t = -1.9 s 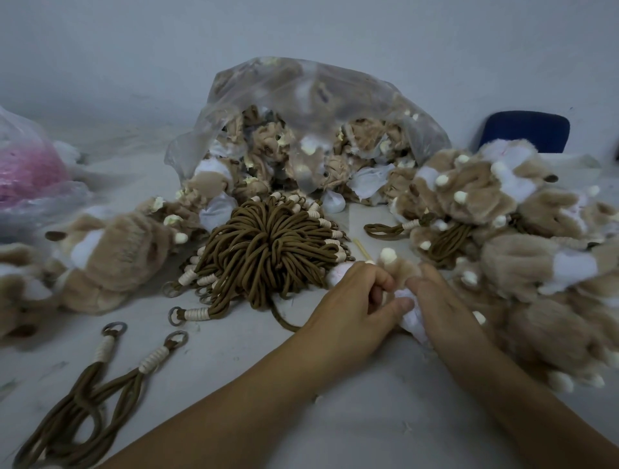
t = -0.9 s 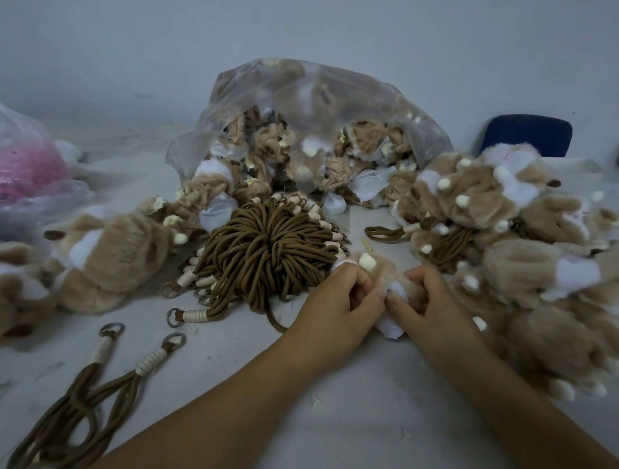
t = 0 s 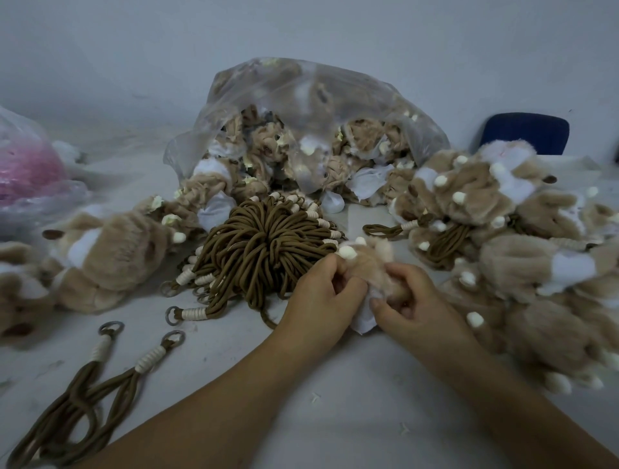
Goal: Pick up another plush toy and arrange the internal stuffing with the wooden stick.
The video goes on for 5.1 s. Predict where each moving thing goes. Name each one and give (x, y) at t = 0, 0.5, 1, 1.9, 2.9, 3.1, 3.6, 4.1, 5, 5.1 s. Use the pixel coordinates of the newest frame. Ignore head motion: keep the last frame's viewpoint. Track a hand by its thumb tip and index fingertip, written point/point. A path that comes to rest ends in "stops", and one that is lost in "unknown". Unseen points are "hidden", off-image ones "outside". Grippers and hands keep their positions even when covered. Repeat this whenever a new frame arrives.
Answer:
tan and white plush toy: (368, 278) (387, 277) (376, 267) (382, 276) (394, 278) (395, 279) (389, 275) (386, 269) stops
left hand: (358, 276)/(353, 284) (397, 288)/(376, 279) (364, 276)/(353, 276) (387, 285)/(367, 276) (383, 283)/(383, 284) (386, 282)/(390, 280) (381, 293)/(377, 295) (384, 277)/(373, 281) (384, 277)/(375, 291) (382, 279)/(374, 292)
right hand: (366, 298)/(377, 271) (388, 276)/(392, 286) (380, 280)/(381, 279) (391, 277)/(393, 291) (406, 272)/(388, 289) (406, 279)/(385, 300) (405, 277)/(389, 290) (386, 272)/(373, 284) (386, 279)/(383, 272) (383, 281)/(380, 270)

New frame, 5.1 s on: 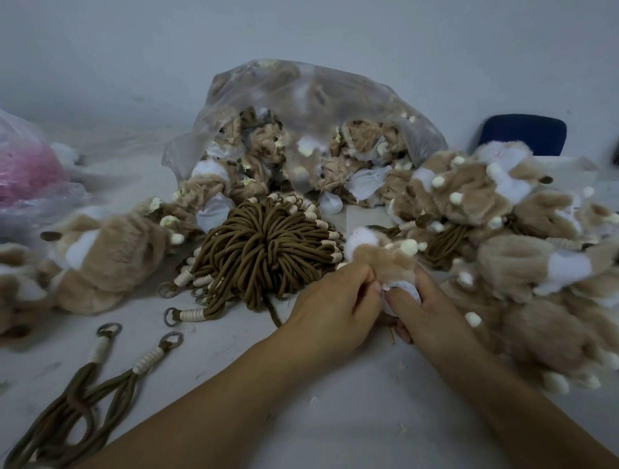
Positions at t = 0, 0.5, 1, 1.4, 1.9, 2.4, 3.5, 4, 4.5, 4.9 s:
tan and white plush toy: (383, 267) (376, 274) (383, 274) (387, 278) (371, 279) (377, 282) (385, 283) (389, 282) (394, 282) (385, 277)
left hand: (380, 282)/(373, 295) (365, 275)/(356, 294) (390, 291)/(377, 304) (405, 293)/(380, 247) (365, 276)/(353, 274) (379, 275)/(357, 277) (379, 278)/(368, 262) (369, 263)/(350, 282) (398, 283)/(385, 293) (377, 268)/(376, 281)
right hand: (381, 283)/(379, 272) (392, 274)/(375, 298) (396, 280)/(394, 294) (396, 275)/(391, 292) (369, 297)/(379, 284) (381, 279)/(388, 291) (379, 278)/(375, 276) (389, 271)/(383, 268) (399, 265)/(398, 291) (378, 276)/(398, 299)

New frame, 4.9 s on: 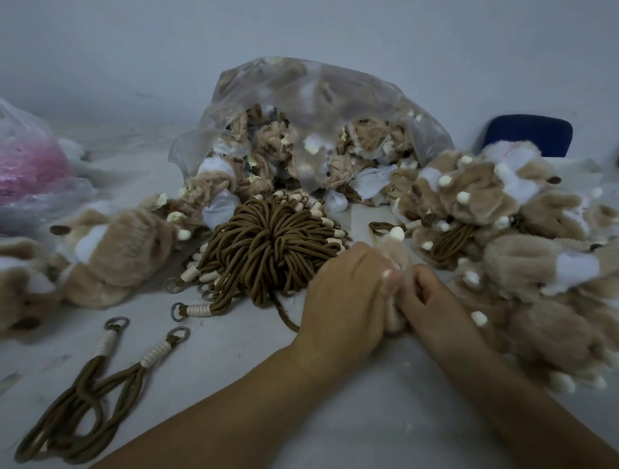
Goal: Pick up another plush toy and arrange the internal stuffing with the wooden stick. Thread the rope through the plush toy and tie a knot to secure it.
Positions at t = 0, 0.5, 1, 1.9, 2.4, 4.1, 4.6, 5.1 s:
tan and white plush toy: (393, 276) (398, 272) (356, 258) (398, 280) (383, 285) hidden (366, 289) (379, 306)
brown rope lanyard with ring: (124, 394) (124, 394) (124, 394) (124, 394) (124, 394) (249, 293) (390, 239) (396, 268)
left hand: (385, 266)/(384, 279) (381, 260)/(370, 283) (347, 248)/(357, 242) (389, 272)/(387, 263) (354, 248)/(371, 249) unknown
right hand: (385, 275)/(404, 298) (429, 268)/(411, 262) (397, 284)/(380, 285) (425, 261)/(418, 268) (419, 260)/(409, 272) (245, 261)/(256, 261) (425, 258)/(423, 245) (389, 270)/(391, 239)

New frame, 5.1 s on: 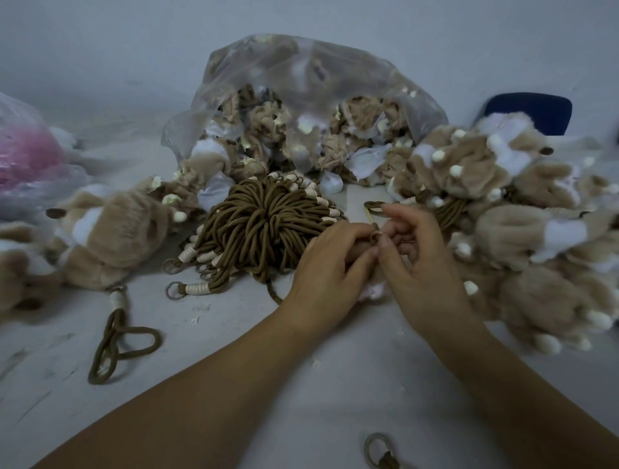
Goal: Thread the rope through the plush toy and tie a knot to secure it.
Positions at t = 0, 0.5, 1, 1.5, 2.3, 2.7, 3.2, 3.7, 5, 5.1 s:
brown rope lanyard with ring: (385, 235) (377, 236) (378, 236) (379, 243) (380, 240) (392, 236) (381, 232) (364, 221) (371, 234) (369, 233)
left hand: (373, 245)/(376, 232) (363, 236)/(373, 238) (365, 236)/(368, 238) (366, 239)/(373, 246) (368, 233)/(373, 238) (381, 248)/(385, 248) (375, 238)/(386, 233) (369, 239)/(387, 221) (360, 225)/(366, 239) (358, 224)/(363, 237)
right hand: (380, 239)/(380, 208) (380, 237)/(373, 235) (379, 238)/(377, 228) (364, 252)/(363, 230) (378, 245)/(370, 226) (389, 241)/(388, 212) (390, 239)/(374, 216) (392, 233)/(378, 214) (369, 244)/(368, 214) (366, 243)/(364, 211)

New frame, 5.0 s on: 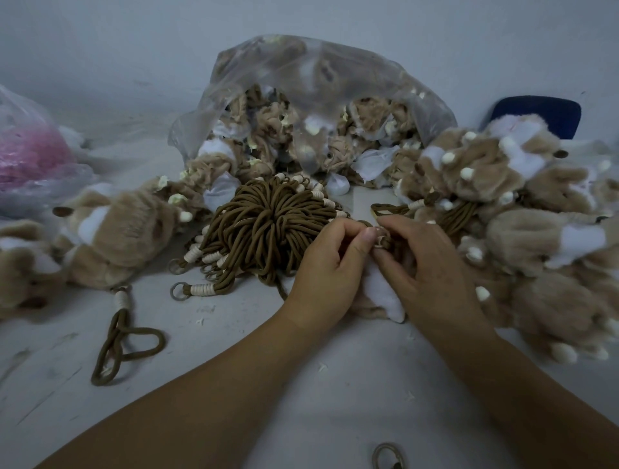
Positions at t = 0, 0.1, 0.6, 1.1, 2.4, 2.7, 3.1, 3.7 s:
tan and white plush toy: (377, 288) (376, 290) (378, 289) (377, 288) (363, 250) (353, 253) (363, 262) (362, 275)
brown rope lanyard with ring: (381, 237) (379, 236) (381, 242) (378, 239) (393, 200) (377, 201) (393, 210) (384, 224)
left hand: (370, 228)/(375, 242) (367, 226)/(373, 240) (368, 228)/(373, 241) (365, 226)/(372, 241) (340, 242)/(338, 236) (341, 237)/(346, 225) (366, 227)/(370, 240) (353, 247)/(357, 237)
right hand: (378, 247)/(378, 216) (376, 246)/(373, 213) (369, 253)/(372, 237) (372, 252)/(375, 231) (427, 219)/(443, 210) (371, 255)/(373, 236) (379, 250)/(383, 232) (370, 258)/(372, 239)

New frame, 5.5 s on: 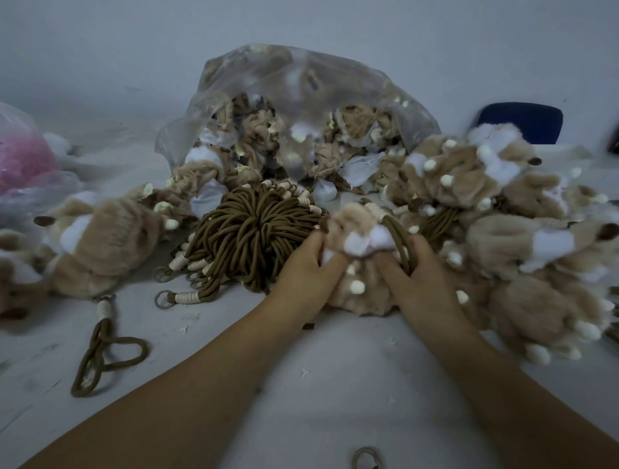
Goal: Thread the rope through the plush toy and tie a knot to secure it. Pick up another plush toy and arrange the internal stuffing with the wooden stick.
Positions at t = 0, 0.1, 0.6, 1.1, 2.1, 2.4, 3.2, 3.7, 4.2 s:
tan and white plush toy: (361, 259) (346, 242) (566, 149) (539, 196) stops
brown rope lanyard with ring: (399, 240) (390, 236) (596, 212) hidden hidden hidden hidden hidden hidden
crumpled tan plush toy: (201, 174) (201, 174) (201, 174) (201, 174) (202, 167) (198, 176) (373, 260) (354, 258) (358, 267)
left hand: (354, 245)/(349, 239) (329, 229)/(335, 223) (520, 120)/(543, 92) (469, 164)/(462, 164) (229, 190)/(202, 175) (210, 185)/(198, 191) (361, 242)/(351, 246) (334, 247)/(345, 256) (349, 242)/(363, 251)
right hand: (376, 251)/(383, 252) (367, 250)/(373, 250) (395, 244)/(384, 267) (388, 253)/(383, 267) (392, 243)/(375, 263) (391, 242)/(375, 264) (389, 239)/(391, 260) (345, 264)/(359, 231) (371, 253)/(368, 243)

